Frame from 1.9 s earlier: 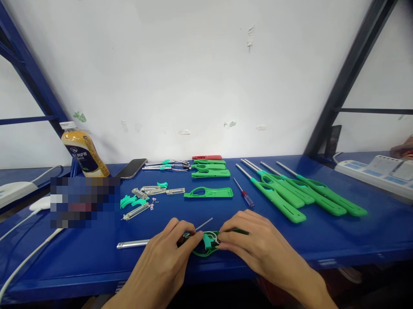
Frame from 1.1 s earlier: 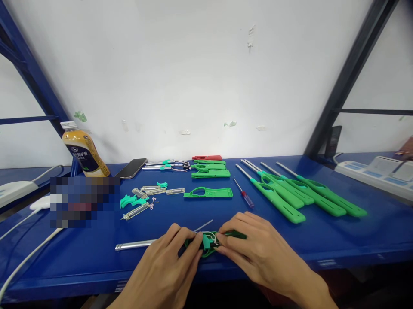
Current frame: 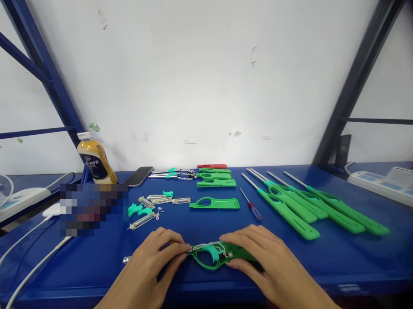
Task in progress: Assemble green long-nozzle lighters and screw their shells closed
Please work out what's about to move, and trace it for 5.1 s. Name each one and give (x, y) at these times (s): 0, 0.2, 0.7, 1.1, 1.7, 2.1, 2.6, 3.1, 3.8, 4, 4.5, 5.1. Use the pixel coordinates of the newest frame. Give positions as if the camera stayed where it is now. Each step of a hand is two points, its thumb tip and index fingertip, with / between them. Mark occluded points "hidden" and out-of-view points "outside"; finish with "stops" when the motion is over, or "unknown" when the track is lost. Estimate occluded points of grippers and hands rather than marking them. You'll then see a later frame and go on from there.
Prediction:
clear lighter fuel tank: (181, 201) (181, 201) (181, 201) (181, 201) (181, 201) (176, 201) (186, 199) (214, 187) (212, 201) (213, 201) (214, 199) (211, 203)
small white valve piece: (157, 216) (157, 216) (157, 216) hidden hidden hidden hidden hidden (195, 199) (197, 198) (201, 199) (199, 204)
left hand: (183, 249)/(196, 251) (168, 235)/(176, 233) (151, 217)/(155, 217) (158, 214)/(161, 217) (156, 213)/(158, 215) (156, 212)/(158, 218) (157, 211)/(158, 218) (165, 197)/(168, 201) (199, 190)/(196, 196) (200, 191)/(199, 193) (203, 195)/(199, 198) (203, 197)/(183, 214)
right hand: (230, 260)/(221, 243) (231, 260)/(219, 245) (231, 258)/(224, 247) (234, 258)/(227, 245) (196, 214)/(196, 210) (179, 206)/(174, 196) (192, 197)/(191, 194) (216, 192)/(212, 191) (206, 208)/(205, 202) (206, 205)/(205, 199) (208, 202)/(208, 199) (209, 204)/(213, 208)

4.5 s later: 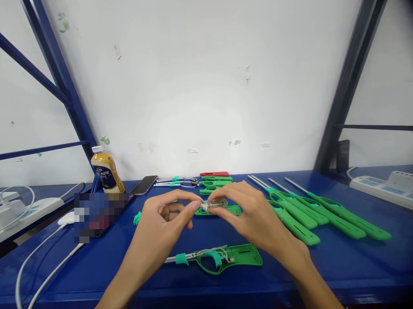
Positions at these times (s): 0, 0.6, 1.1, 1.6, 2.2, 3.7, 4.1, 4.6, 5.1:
green long-nozzle lighter body: (206, 258) (206, 258) (206, 258) (206, 258) (219, 259) (221, 258) stops
clear lighter fuel tank: (215, 204) (212, 209) (209, 211) (244, 201) (246, 244) (243, 246) stops
small white valve piece: (203, 204) (201, 209) (199, 211) (231, 198) hidden hidden hidden hidden hidden
left hand: (204, 200)/(201, 204) (205, 203)/(188, 218) (204, 206)/(178, 224) (210, 221)/(212, 222) (222, 244)/(228, 251) (221, 244)/(230, 249) (221, 244)/(230, 250) stops
right hand: (210, 208)/(209, 205) (211, 210)/(214, 213) (207, 214)/(215, 223) (239, 208)/(237, 207) (242, 238)/(239, 249) (241, 243)/(231, 244) (240, 245)/(230, 245) stops

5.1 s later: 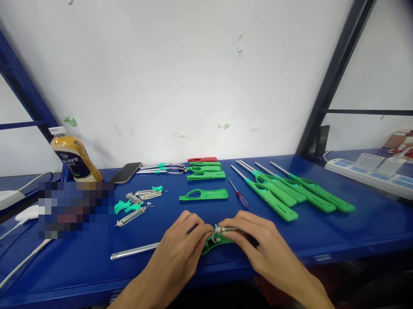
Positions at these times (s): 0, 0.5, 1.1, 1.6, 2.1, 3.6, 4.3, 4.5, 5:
left hand: (207, 231)/(216, 236) (209, 231)/(217, 234) (209, 232)/(217, 235) (208, 234)/(217, 236) (207, 234)/(216, 236) (208, 231)/(215, 237) (201, 235)/(212, 232) stops

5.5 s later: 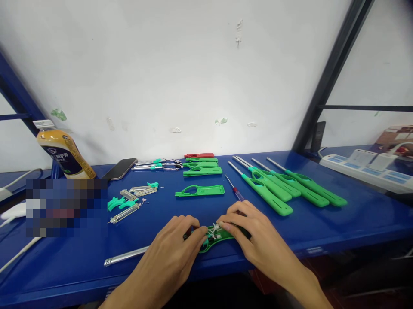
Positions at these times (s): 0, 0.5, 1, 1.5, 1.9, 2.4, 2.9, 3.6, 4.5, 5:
left hand: (201, 236)/(210, 234) (209, 242)/(210, 236) (207, 239)/(213, 232) (206, 239)/(213, 235) (204, 238)/(214, 234) (205, 238)/(214, 234) (205, 238)/(214, 234) (203, 240)/(213, 235) stops
right hand: (224, 221)/(214, 228) (224, 221)/(217, 231) (225, 219)/(218, 231) (228, 220)/(218, 231) (225, 223)/(216, 231) (223, 222)/(214, 226) (230, 214)/(219, 213) (223, 221)/(213, 216) (235, 211)/(223, 202) (238, 207)/(231, 204)

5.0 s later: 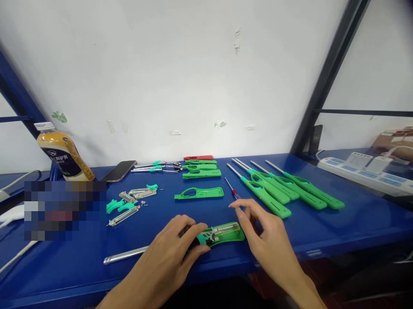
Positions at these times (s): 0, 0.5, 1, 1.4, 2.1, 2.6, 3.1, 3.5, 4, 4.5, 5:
green long-nozzle lighter body: (204, 238) (201, 238) (199, 241) (191, 242) (191, 244) (192, 244) (195, 244) (195, 244) (192, 233) (192, 233) (193, 228)
green lighter shell cover: (200, 193) (200, 193) (200, 195) (208, 194) (206, 232) (208, 237) (209, 237) (208, 237) (206, 229) (204, 231) (205, 226)
left hand: (205, 244)/(209, 229) (205, 243)/(209, 232) (194, 238)/(209, 229) (167, 215)/(180, 197) (170, 234)/(183, 231) (172, 241)/(186, 240) (172, 241)/(185, 241) (172, 238)/(184, 247) (164, 231)/(187, 224) (180, 234)/(193, 227) (173, 226)/(179, 215)
right hand: (237, 209)/(231, 207) (222, 201)/(213, 199) (220, 195)/(205, 197) (219, 196)/(207, 189) (214, 237)/(209, 225) (215, 244)/(210, 230) (216, 240)/(212, 235) (216, 238)/(212, 237) (204, 236)/(200, 230) (206, 239)/(200, 233) (209, 232)/(202, 226)

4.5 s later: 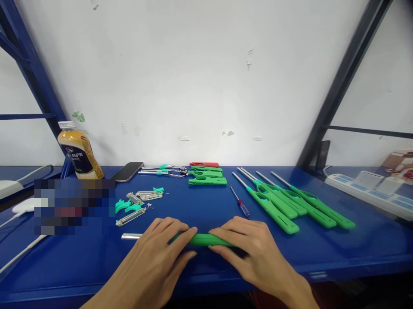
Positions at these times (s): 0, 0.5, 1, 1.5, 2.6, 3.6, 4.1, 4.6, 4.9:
green long-nozzle lighter body: (200, 240) (201, 235) (202, 245) (206, 246) (210, 252) (204, 264) (207, 264) (195, 239) (198, 243)
green lighter shell cover: (212, 239) (213, 234) (215, 243) (219, 245) (225, 248) (221, 269) (223, 270) (211, 237) (215, 241)
left hand: (188, 240)/(201, 233) (181, 231)/(187, 220) (177, 239)/(187, 249) (184, 243)/(197, 243) (174, 248)/(203, 234) (171, 257)/(187, 260) (164, 258)/(199, 251) (156, 242)/(182, 236) (180, 245)/(186, 255)
right hand: (213, 248)/(207, 241) (216, 240)/(209, 234) (214, 247)/(207, 243) (215, 248)/(210, 253) (215, 241)/(214, 254) (204, 303)/(207, 249) outside/(210, 256) (220, 249)/(213, 232) (225, 245)/(219, 245)

